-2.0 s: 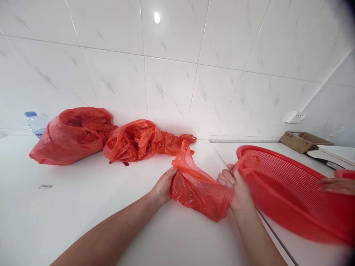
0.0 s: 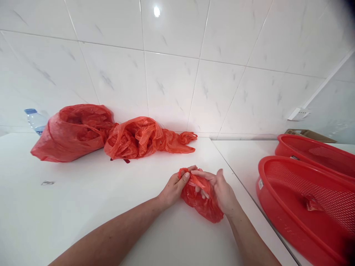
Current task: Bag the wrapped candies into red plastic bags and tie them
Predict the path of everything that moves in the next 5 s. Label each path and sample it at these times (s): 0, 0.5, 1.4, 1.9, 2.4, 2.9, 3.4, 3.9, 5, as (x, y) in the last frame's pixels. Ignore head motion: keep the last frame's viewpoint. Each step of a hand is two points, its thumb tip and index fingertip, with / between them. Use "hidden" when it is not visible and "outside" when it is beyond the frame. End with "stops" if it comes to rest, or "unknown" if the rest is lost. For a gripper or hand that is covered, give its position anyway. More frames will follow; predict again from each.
small red plastic bag of candies: (201, 198) (199, 196) (202, 197) (208, 193) (212, 197) (211, 195) (208, 199) (118, 186) (37, 200)
left hand: (191, 173)/(198, 173) (187, 168)/(185, 181) (188, 181)/(197, 182) (193, 185)/(193, 187) (225, 243)/(218, 244) outside/(231, 228) (198, 206)/(201, 201) (102, 205)/(113, 191) (183, 175)/(188, 165)
right hand: (216, 170)/(193, 175) (198, 187)/(194, 171) (206, 181)/(201, 173) (221, 169)/(222, 167) (224, 173)/(221, 170) (224, 168)/(221, 170) (220, 170)/(217, 173) (218, 173)/(216, 173) (210, 174)/(208, 176)

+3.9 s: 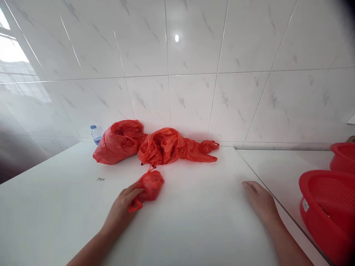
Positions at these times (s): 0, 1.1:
small red plastic bag of candies: (149, 186) (100, 188)
left hand: (137, 201)/(145, 191) (206, 183)/(210, 174)
right hand: (245, 185)/(243, 185) (236, 186)/(233, 187)

